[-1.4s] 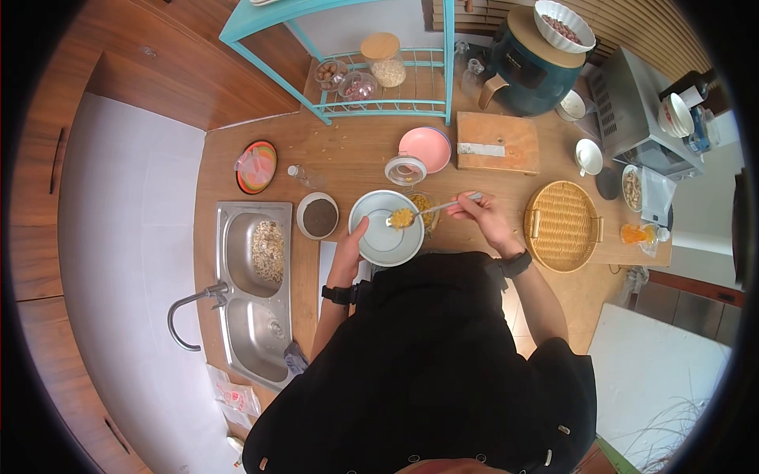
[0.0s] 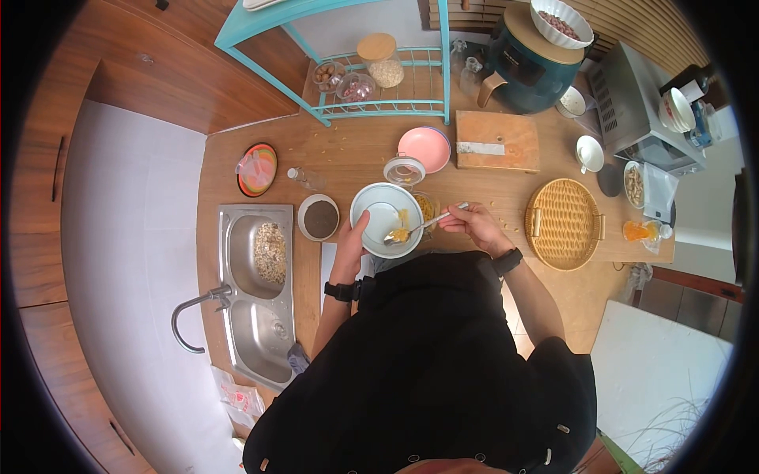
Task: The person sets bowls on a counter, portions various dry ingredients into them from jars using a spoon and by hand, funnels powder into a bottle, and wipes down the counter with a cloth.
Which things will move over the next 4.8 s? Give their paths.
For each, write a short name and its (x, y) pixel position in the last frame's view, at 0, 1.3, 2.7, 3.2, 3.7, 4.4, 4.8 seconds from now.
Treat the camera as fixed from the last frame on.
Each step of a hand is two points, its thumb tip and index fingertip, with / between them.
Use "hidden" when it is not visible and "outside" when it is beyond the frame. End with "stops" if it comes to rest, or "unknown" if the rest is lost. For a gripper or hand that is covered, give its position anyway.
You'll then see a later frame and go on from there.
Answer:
light blue bowl: (387, 220) (387, 220) (378, 222) (412, 210) (470, 196) (502, 137) (502, 137)
long metal spoon: (423, 225) (424, 211) (432, 210) hidden hidden hidden (514, 212)
glass jar lid: (404, 171) (404, 171) (404, 171) (404, 171) (404, 171) (413, 191) (411, 208)
left hand: (365, 212)/(369, 208) (371, 213)/(368, 204) (362, 216)/(357, 206) (382, 200)/(395, 196) (447, 184)/(456, 187) (404, 202)/(403, 188) (405, 226)/(407, 213)
right hand: (453, 205)/(443, 213) (440, 206)/(439, 204) (448, 205)/(446, 206) (520, 184)/(508, 195) (499, 194)/(497, 199) (520, 154)/(519, 164) (524, 164)/(514, 168)

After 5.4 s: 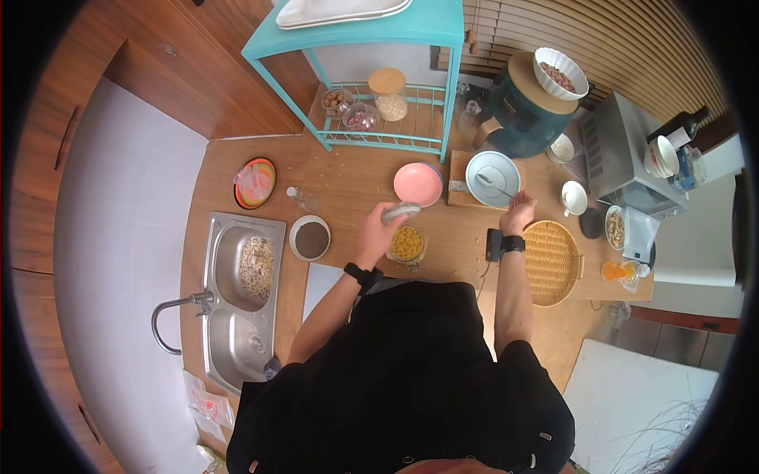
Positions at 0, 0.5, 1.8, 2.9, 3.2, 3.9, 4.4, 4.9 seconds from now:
glass jar lid: (401, 212) (409, 240) hidden hidden hidden hidden hidden hidden
left hand: (404, 217)/(397, 208) (411, 261)/(405, 249) (422, 230)/(420, 228) stops
right hand: (536, 199)/(523, 190) (511, 207)/(505, 204) (414, 266)/(413, 273) (415, 268)/(412, 270) (415, 267)/(411, 270) (414, 268)/(411, 265) (413, 277)/(425, 268) (412, 273)/(428, 268)

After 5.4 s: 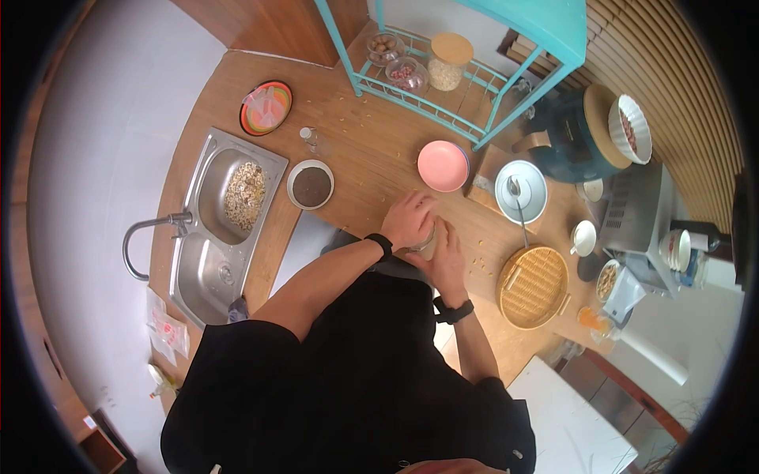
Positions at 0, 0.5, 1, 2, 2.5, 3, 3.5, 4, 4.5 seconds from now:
glass jar of yellow pasta: (427, 241) (399, 215) (465, 84) (473, 95) stops
glass jar lid: hidden (405, 216) (472, 82) (479, 88) stops
white bowl of dark grains: (311, 185) (311, 185) (306, 184) (345, 182) (346, 193) (346, 193) (346, 193) (346, 193) (350, 183)
small clear bottle: (311, 140) (311, 140) (311, 140) (311, 140) (309, 153) (327, 162) (328, 162) (329, 162) (318, 166)
small white bottle cap: (306, 133) (306, 133) (306, 133) (306, 133) (310, 143) (314, 154) (318, 154) (301, 158) hidden
left hand: (431, 213)/(436, 203) (337, 218)/(337, 211) (291, 201)/(288, 195) (325, 185)/(325, 181) (299, 149)/(290, 138) (322, 161)/(316, 149) (326, 163)/(321, 153) (325, 165)/(321, 155) (305, 179)/(310, 153)
right hand: (409, 252)/(439, 217) (403, 234)/(406, 192) (453, 93)/(476, 54) (356, 140)/(359, 118) (298, 141)/(306, 128) (314, 161)/(311, 153) (320, 156)/(320, 151) (299, 164)/(302, 154) (319, 193)/(324, 186)

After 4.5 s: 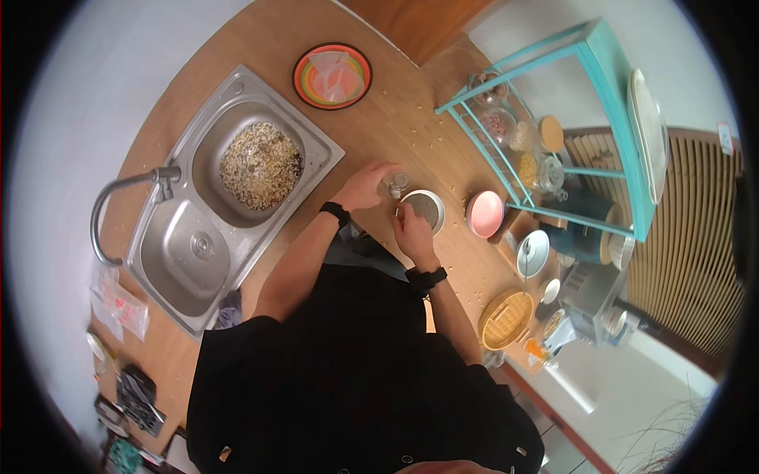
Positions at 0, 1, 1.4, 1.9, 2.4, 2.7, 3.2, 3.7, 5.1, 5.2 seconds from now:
translucent plastic funnel: (330, 65) (329, 62) (335, 33) (425, 178) (421, 183) (420, 182) (425, 184) (426, 190) (433, 195) (433, 195)
left hand: (380, 193)/(400, 170) (328, 63)/(316, 55) (339, 51)/(320, 47) (415, 201)/(406, 185) (411, 208)/(403, 194) (407, 204)/(397, 193) (413, 203)/(404, 195) (417, 205)/(419, 174) (405, 235)/(394, 232) (405, 235)/(396, 233)
right hand: (395, 216)/(400, 210) (429, 235)/(427, 243) (429, 234)/(426, 241) (431, 233)/(427, 241) (432, 235)/(427, 244) (431, 237)/(426, 245) (435, 236)/(426, 243) (434, 236)/(427, 244) (527, 273)/(525, 278) (530, 275)/(526, 279)

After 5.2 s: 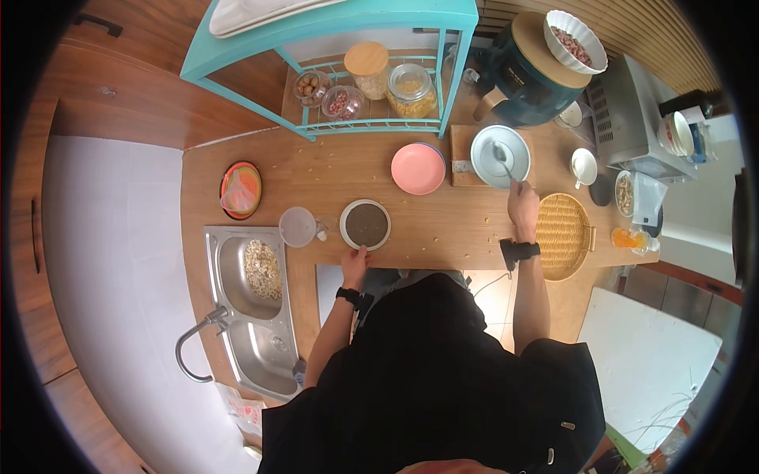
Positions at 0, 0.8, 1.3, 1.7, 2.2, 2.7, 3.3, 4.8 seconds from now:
long metal spoon: (510, 174) (390, 237) (366, 258) (328, 248) (305, 231) (303, 223) (308, 219) (289, 231)
white bowl of dark grains: (365, 225) (365, 248) (333, 259) (301, 262) (279, 248) (275, 242) (260, 243) (270, 240)
left hand: (365, 247)/(365, 249) (355, 274)/(354, 267) (318, 285)/(319, 275) (286, 284)/(287, 274) (262, 269)/(264, 259) (259, 263)/(261, 253) (247, 266)/(248, 256) (255, 261)/(255, 254)
right hand: (511, 182)/(516, 189) (409, 242)/(414, 241) (375, 257)/(379, 251) (341, 242)/(338, 243) (315, 223)/(315, 226) (317, 213)/(315, 215) (323, 211)/(322, 215) (298, 219)/(297, 225)

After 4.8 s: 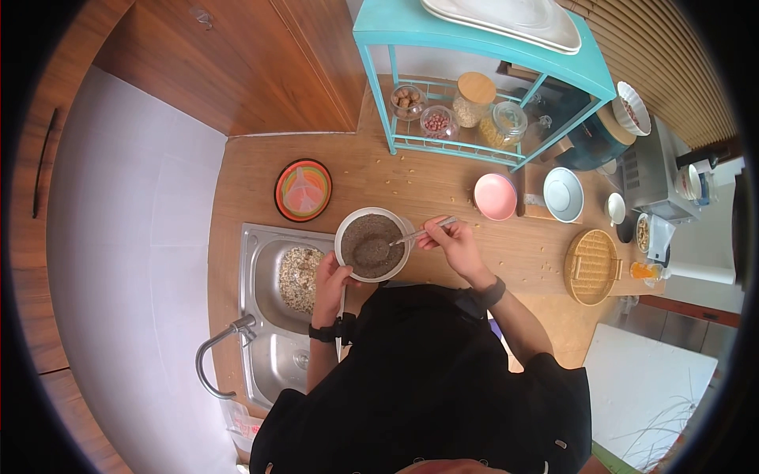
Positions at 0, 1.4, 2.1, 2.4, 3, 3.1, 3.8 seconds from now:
long metal spoon: (413, 236) (431, 221) (428, 226) (418, 224) (408, 238) (413, 233) (425, 222)
white bowl of dark grains: (372, 244) (348, 244) (352, 246) (360, 245) (373, 244) (366, 243) (354, 244)
left hand: (350, 266)/(350, 258) (327, 268)/(327, 260) (330, 268)/(330, 261) (336, 268)/(336, 252) (349, 265)/(351, 253) (344, 265)/(345, 254) (333, 266)/(334, 255)
right hand: (429, 224)/(422, 230) (453, 208)/(446, 215) (442, 227)/(440, 225) (434, 228)/(430, 225) (426, 225)/(418, 231) (432, 220)/(424, 227) (449, 207)/(440, 213)

